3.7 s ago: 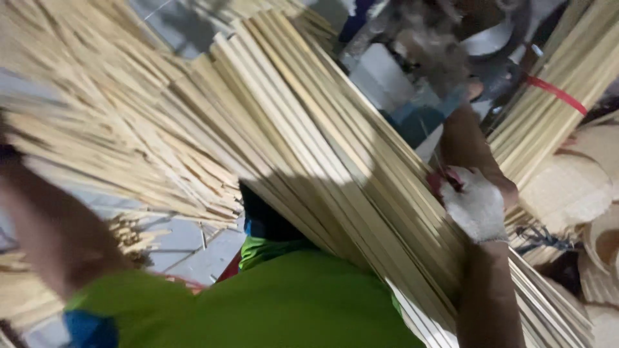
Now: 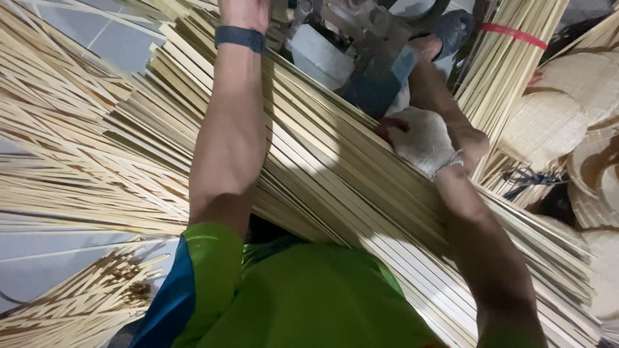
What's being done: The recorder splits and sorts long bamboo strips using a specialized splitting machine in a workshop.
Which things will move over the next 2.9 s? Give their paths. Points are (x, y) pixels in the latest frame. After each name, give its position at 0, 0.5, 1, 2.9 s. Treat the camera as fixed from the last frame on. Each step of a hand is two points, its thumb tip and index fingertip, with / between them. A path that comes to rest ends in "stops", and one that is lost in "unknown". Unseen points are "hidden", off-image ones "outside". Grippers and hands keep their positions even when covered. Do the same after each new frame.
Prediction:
long pale bamboo strip: hidden (430, 148) (476, 118) hidden
right hand: (388, 127)/(382, 125) (503, 180)/(493, 170) (571, 175)/(560, 173) (542, 143)/(544, 157)

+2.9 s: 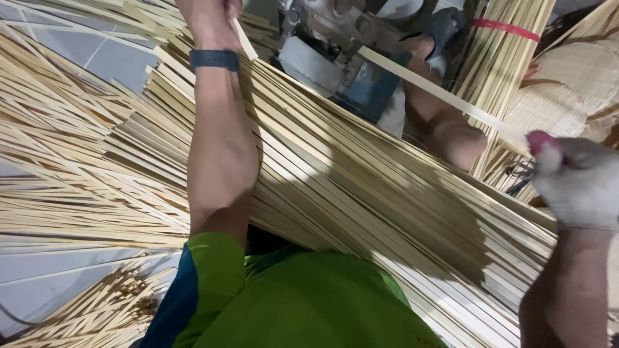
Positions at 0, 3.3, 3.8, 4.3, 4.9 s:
bunch of split bamboo strips: (238, 29) hidden hidden (240, 33) (257, 33)
long pale bamboo strip: hidden (366, 135) (454, 152) (468, 115) outside
right hand: (542, 132)/(546, 146) (392, 138)/(389, 139) (534, 196)/(532, 182) (497, 135)/(507, 125) (540, 136)/(553, 149)

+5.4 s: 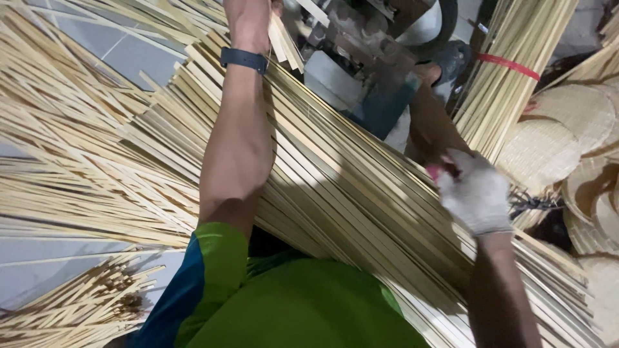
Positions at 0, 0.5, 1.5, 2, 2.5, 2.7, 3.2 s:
large bundle of flat bamboo strips: (348, 193) (344, 189) (326, 225) (344, 200) (396, 198) (405, 199) (391, 197)
bunch of split bamboo strips: (280, 34) (57, 68) hidden hidden hidden hidden hidden
left hand: outside outside (190, 212)/(181, 212) (167, 197)/(174, 200) (258, 64)/(245, 38) (276, 117)/(251, 84) (235, 39)/(205, 12)
right hand: (431, 166)/(446, 154) (406, 166)/(408, 139) (377, 197)/(378, 199) (391, 171)/(388, 182) (405, 153)/(412, 147) (454, 169)/(450, 164) (470, 189)/(472, 193)

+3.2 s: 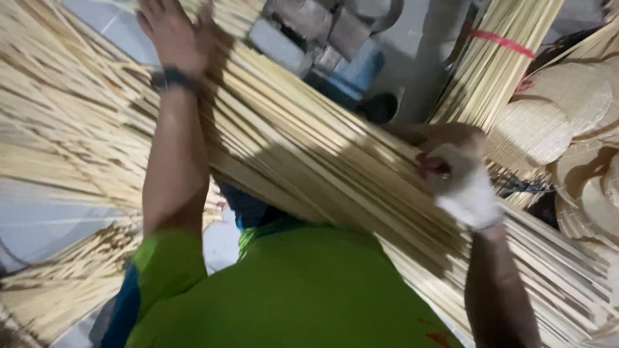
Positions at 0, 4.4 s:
left hand: (205, 8)/outside outside
right hand: (427, 163)/(429, 167) (498, 146)/(512, 168)

